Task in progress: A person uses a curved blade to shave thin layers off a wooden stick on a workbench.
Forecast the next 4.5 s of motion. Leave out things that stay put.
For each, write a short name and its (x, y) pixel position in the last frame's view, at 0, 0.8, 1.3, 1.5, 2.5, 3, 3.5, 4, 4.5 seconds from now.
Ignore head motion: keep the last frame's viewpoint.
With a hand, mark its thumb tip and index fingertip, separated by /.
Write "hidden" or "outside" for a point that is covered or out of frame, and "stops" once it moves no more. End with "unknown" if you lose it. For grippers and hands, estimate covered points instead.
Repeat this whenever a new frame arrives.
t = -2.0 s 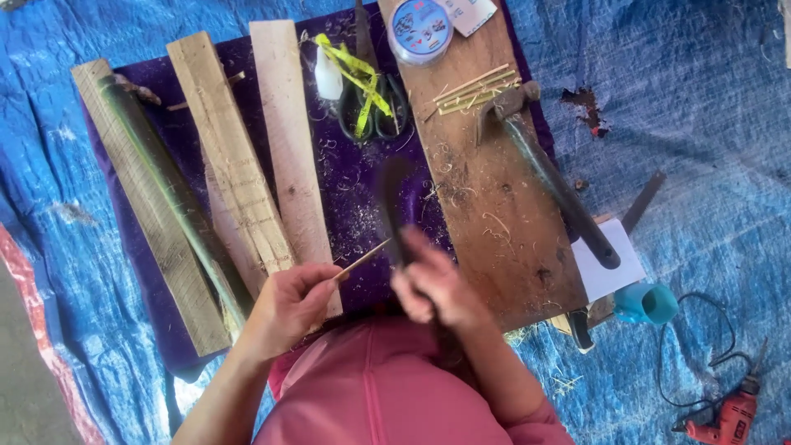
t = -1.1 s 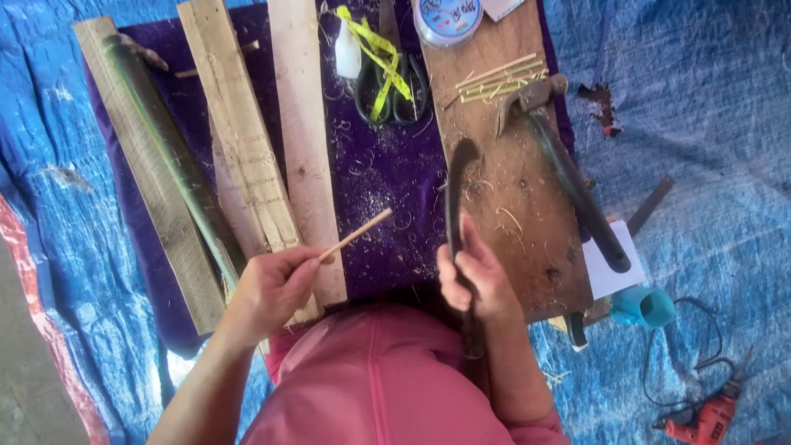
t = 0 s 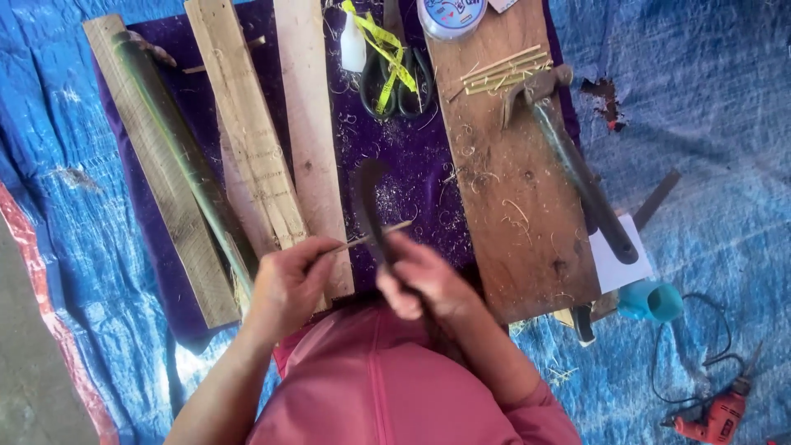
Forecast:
dark curved hooked knife: (384, 253) (418, 248) (450, 240) (384, 272) (442, 251) (439, 252) (421, 250) (441, 236) (443, 233)
thin wooden stick: (366, 240) (376, 246) (366, 240) (392, 238) (384, 247) (402, 237) (386, 241) (381, 233) (382, 225)
left hand: (330, 259)/(343, 254) (341, 272)/(362, 269) (337, 268)/(352, 259) (364, 260)/(371, 261) (344, 268)/(361, 285) (376, 251)/(390, 254) (360, 258)/(371, 256) (347, 258)/(361, 247) (347, 248)/(362, 240)
right hand: (399, 263)/(379, 225) (422, 263)/(415, 213) (450, 244)/(441, 200) (395, 286)/(386, 224) (439, 259)/(422, 219) (445, 260)/(437, 222) (427, 262)/(422, 216) (444, 241)/(435, 197) (445, 238)/(434, 193)

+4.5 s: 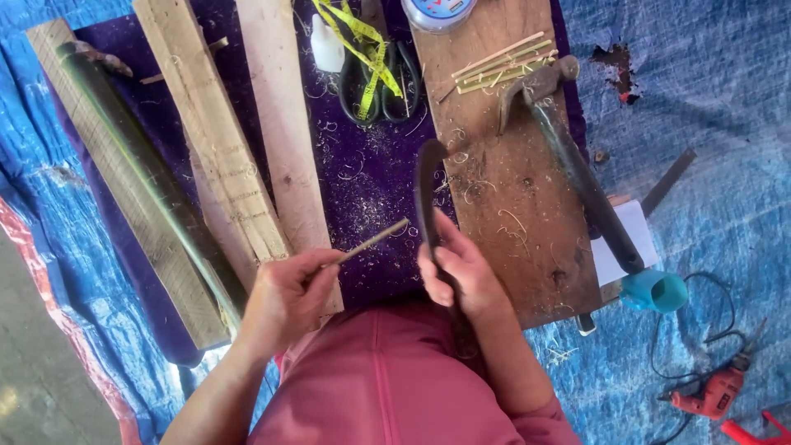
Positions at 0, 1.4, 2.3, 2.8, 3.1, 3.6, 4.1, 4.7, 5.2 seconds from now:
dark curved hooked knife: (434, 247) (396, 271) (414, 275) (395, 276) (396, 279) (393, 279) (383, 286) (417, 270) (363, 291)
thin wooden stick: (367, 244) (370, 260) (373, 271) (372, 269) (364, 251) (364, 255) (371, 259) (370, 278) (386, 256)
left hand: (330, 271)/(347, 261) (339, 283)/(355, 275) (338, 292)/(353, 282) (338, 289)/(356, 288) (329, 274)/(349, 286) (335, 275)/(342, 310) (342, 277)/(339, 315) (336, 299)/(331, 323) (353, 280)/(355, 307)
right hand: (435, 253)/(424, 204) (403, 289)/(394, 235) (417, 286)/(400, 241) (403, 293)/(385, 247) (404, 302)/(401, 232) (397, 305)/(392, 235) (389, 311)/(381, 237) (423, 278)/(406, 245) (373, 311)/(363, 248)

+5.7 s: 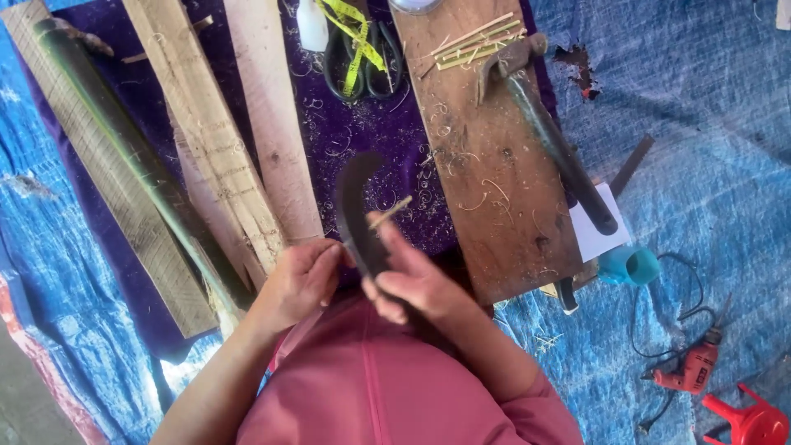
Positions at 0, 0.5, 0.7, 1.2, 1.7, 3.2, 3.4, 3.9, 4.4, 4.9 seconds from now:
dark curved hooked knife: (368, 253) (420, 230) (446, 234) (442, 232) (432, 234) (406, 257) (407, 253) (429, 239) (387, 255) (362, 272)
thin wooden stick: (373, 224) (354, 254) (341, 228) (362, 243) (351, 244) (329, 211) (337, 212) (377, 220) (394, 233) (379, 229)
left hand: (336, 249)/(353, 277) (314, 278)/(317, 305) (300, 260)/(330, 270) (323, 267)/(341, 258) (313, 273)/(333, 262) (370, 227)/(376, 221) (381, 230)/(384, 230) (365, 235)/(373, 210) (358, 261)/(368, 269) (349, 258)/(358, 280)
right hand: (378, 282)/(368, 212) (422, 242)/(412, 212) (445, 241)/(425, 238) (442, 235)/(439, 189) (433, 238)/(428, 197) (416, 272)/(385, 219) (416, 271)/(397, 217) (437, 257)/(422, 200) (398, 274)/(372, 242) (376, 295)/(360, 227)

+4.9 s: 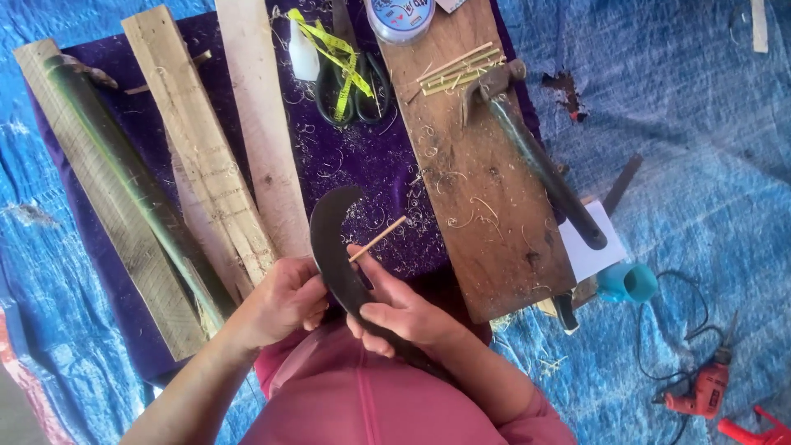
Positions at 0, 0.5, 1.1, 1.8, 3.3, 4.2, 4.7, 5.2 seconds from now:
dark curved hooked knife: (350, 290) (345, 289) (382, 261) (370, 267) (398, 261) (345, 291) (386, 271) (355, 283)
thin wooden stick: (366, 247) (360, 249) (339, 264) (349, 261) (342, 254) (364, 255) (352, 267) (352, 255)
left hand: (336, 277)/(346, 298) (325, 282)/(343, 296) (310, 293)/(328, 274) (318, 287)/(339, 288) (307, 284)/(325, 285) (333, 283)/(345, 299) (317, 297)/(344, 290) (315, 297)/(336, 285)
right hand: (363, 313)/(347, 246) (354, 308)/(337, 250) (389, 276)/(375, 233) (379, 290)/(363, 237) (400, 279)/(388, 219) (358, 321)/(346, 250) (386, 288)/(373, 238) (364, 314)/(354, 236)

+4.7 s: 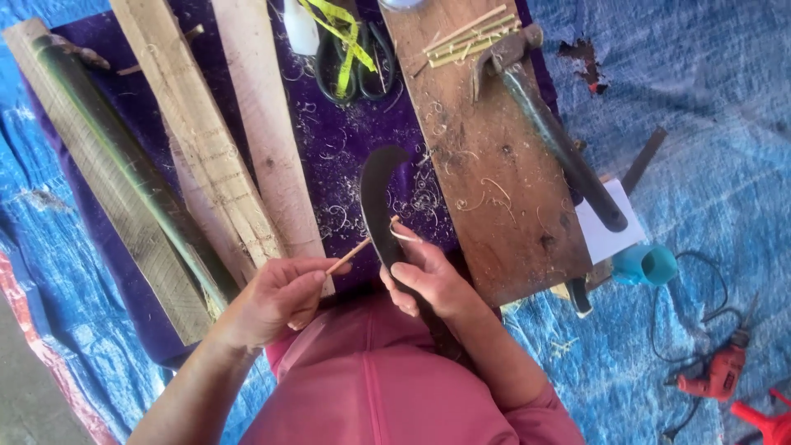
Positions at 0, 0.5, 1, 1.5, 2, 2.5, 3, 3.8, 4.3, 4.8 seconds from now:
dark curved hooked knife: (392, 253) (359, 266) (353, 270) (371, 256) (365, 256) (378, 253) (424, 241) (359, 270) (428, 241) (429, 242)
thin wooden stick: (357, 250) (356, 238) (358, 241) (345, 249) (348, 246) (353, 246) (343, 243) (369, 243) (353, 250) (357, 249)
left hand: (322, 281)/(349, 273) (319, 280)/(340, 268) (319, 278)/(344, 271) (310, 281)/(338, 271) (313, 277)/(342, 265) (323, 281)/(341, 264) (301, 277)/(325, 263) (348, 265)/(360, 271) (324, 279)/(344, 280) (326, 278)/(343, 266)
right hand: (393, 271)/(378, 219) (369, 298)/(358, 218) (366, 299)/(353, 222) (381, 276)/(365, 224) (378, 277)/(360, 227) (386, 272)/(369, 221) (424, 249)/(408, 206) (371, 301)/(359, 227) (425, 252)/(418, 195) (429, 248)/(419, 197)

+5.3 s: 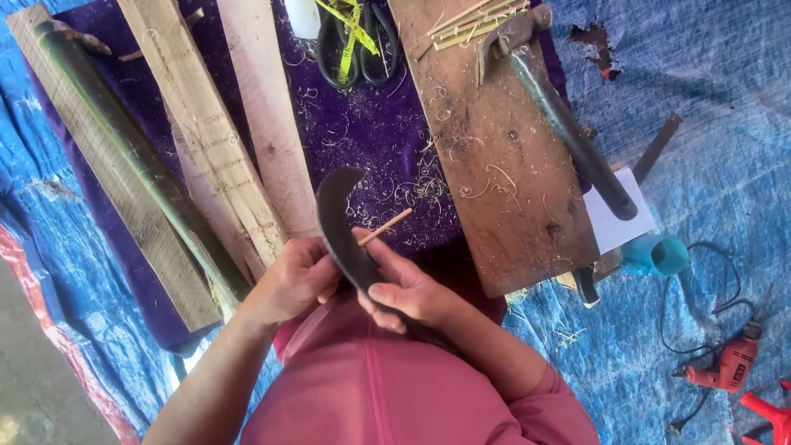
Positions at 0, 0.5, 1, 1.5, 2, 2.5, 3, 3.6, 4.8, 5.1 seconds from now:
dark curved hooked knife: (357, 268) (364, 264) (375, 255) (396, 247) (383, 247) (346, 265) (351, 260) (356, 251) (357, 255) (389, 230)
thin wooden stick: (370, 237) (370, 232) (355, 233) (361, 240) (360, 244) (361, 235) (369, 227) (367, 219) (366, 222) (349, 236)
left hand: (352, 255)/(342, 285) (349, 252)/(361, 253) (333, 253)/(349, 249) (336, 260)/(357, 255) (332, 267)/(353, 262) (335, 261)/(350, 278) (347, 252)/(354, 263) (332, 246)/(349, 247) (342, 257)/(352, 247) (320, 259)/(342, 248)
right hand: (371, 293)/(352, 233) (376, 289)/(361, 221) (384, 278)/(386, 202) (400, 264)/(385, 209) (391, 269)/(368, 227) (362, 292)/(344, 226) (364, 287)/(348, 217) (368, 269)/(355, 212) (373, 284)/(356, 213) (398, 253)/(389, 199)

